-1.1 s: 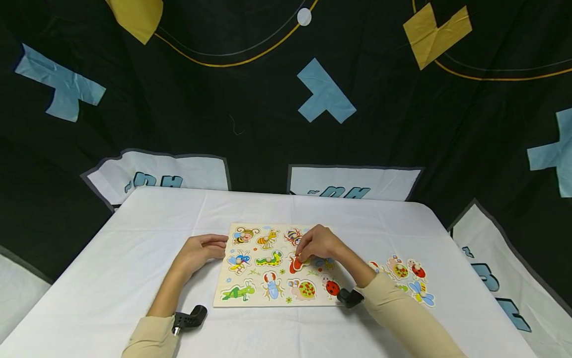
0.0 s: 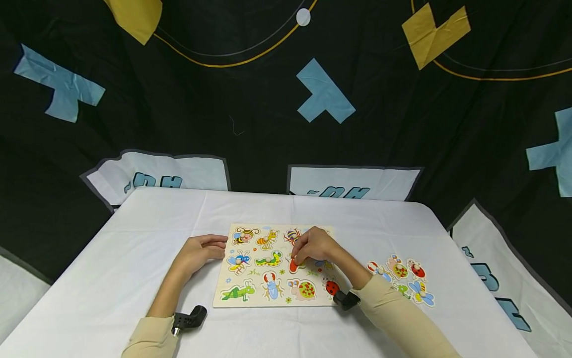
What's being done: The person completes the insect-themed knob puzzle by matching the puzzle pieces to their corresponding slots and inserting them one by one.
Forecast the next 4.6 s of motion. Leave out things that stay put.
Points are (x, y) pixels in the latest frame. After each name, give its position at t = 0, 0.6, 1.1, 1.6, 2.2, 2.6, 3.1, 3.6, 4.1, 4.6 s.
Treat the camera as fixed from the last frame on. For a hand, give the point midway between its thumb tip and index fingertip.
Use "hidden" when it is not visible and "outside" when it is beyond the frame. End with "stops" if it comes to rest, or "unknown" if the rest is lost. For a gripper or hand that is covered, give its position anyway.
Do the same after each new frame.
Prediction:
right hand: (288, 258) (288, 258) (288, 260) (288, 260) (287, 259) (288, 258) (298, 255) (315, 250) (329, 247) (345, 248)

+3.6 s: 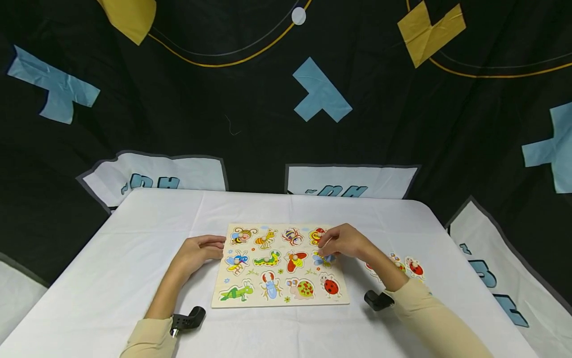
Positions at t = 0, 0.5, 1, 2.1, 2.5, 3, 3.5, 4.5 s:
right hand: (313, 249) (327, 246) (344, 247) (383, 260) (394, 270) (406, 281) (410, 288) (410, 290)

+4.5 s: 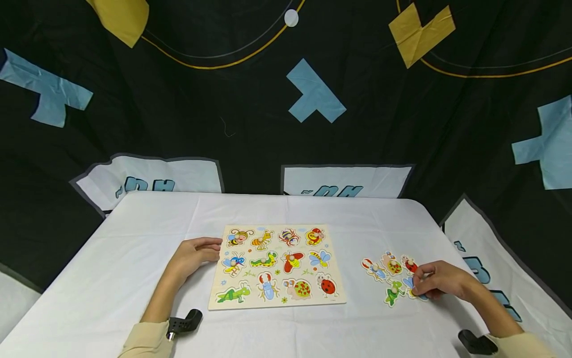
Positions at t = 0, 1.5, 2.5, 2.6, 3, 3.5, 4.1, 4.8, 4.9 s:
blue-winged butterfly puzzle piece: (412, 287) (393, 269) (360, 260) (357, 260) (345, 258) (331, 258) (322, 258) stops
right hand: (406, 288) (387, 270) (353, 260) (351, 260) (340, 259) (328, 258) (319, 258) (314, 258) (314, 258)

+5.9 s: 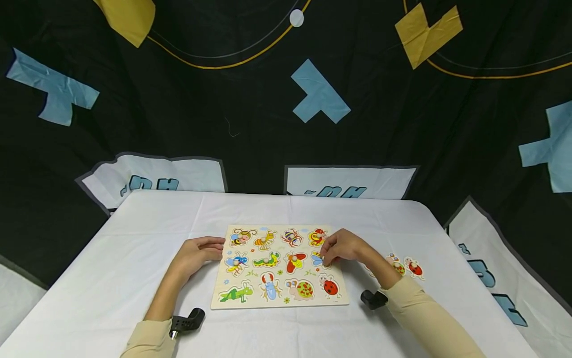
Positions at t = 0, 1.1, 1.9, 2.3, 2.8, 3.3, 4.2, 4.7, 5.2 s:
right hand: (316, 259) (322, 258) (337, 259) (346, 262) (360, 267) (376, 279) (388, 293) stops

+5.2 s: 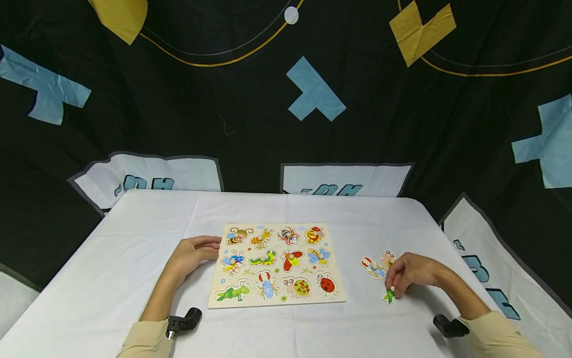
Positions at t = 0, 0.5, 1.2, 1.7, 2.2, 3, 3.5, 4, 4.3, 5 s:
green grasshopper puzzle piece: (391, 290) (386, 287) (362, 274) (349, 267) (330, 263) (298, 264) (277, 270) (256, 277) (245, 284) (234, 292)
right hand: (384, 289) (380, 285) (352, 270) (340, 266) (323, 260) (291, 263) (270, 268) (251, 273) (241, 279) (228, 288)

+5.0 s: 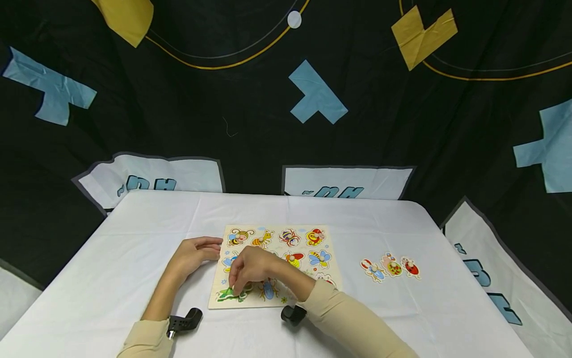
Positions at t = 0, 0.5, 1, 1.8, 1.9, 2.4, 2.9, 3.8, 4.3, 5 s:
right hand: (229, 288) (227, 290) (226, 291) (226, 292) (226, 292) (226, 291) (228, 288) (260, 271) (279, 260) (314, 252)

